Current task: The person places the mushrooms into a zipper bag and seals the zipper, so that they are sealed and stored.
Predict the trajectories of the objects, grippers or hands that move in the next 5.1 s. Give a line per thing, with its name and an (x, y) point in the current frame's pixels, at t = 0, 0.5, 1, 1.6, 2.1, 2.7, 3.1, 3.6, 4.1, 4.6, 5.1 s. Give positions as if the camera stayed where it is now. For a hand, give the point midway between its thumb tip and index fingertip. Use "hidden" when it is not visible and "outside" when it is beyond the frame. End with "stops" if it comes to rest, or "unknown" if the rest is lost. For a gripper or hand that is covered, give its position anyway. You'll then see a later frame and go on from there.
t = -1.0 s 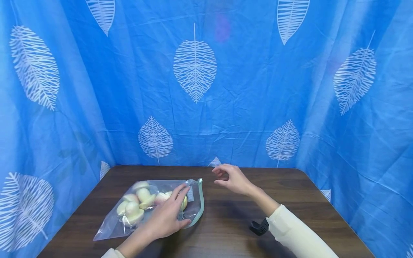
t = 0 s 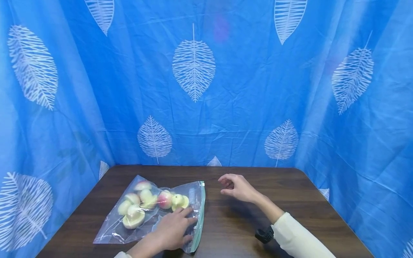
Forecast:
left hand: (196, 231) (197, 220) (200, 178) (202, 180) (200, 180) (201, 181) (200, 179) stops
right hand: (221, 188) (208, 193) (202, 194) (200, 196) (201, 195) (202, 184) (201, 184) (201, 186) (201, 188) (202, 192) (202, 196)

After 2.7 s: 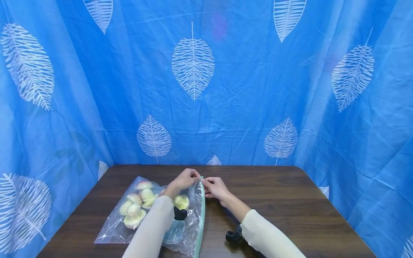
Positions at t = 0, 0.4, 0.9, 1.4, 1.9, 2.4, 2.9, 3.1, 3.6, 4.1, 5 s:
right hand: (202, 183) (201, 183) (201, 185) (202, 187) (202, 191) (202, 195) (202, 199) (202, 201) (202, 207) (202, 210) (202, 217)

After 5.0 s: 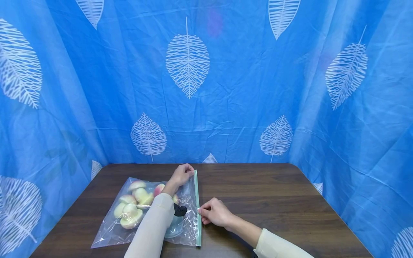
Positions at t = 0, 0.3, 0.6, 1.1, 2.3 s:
right hand: (198, 215) (198, 217) (199, 218) (199, 223) (202, 239)

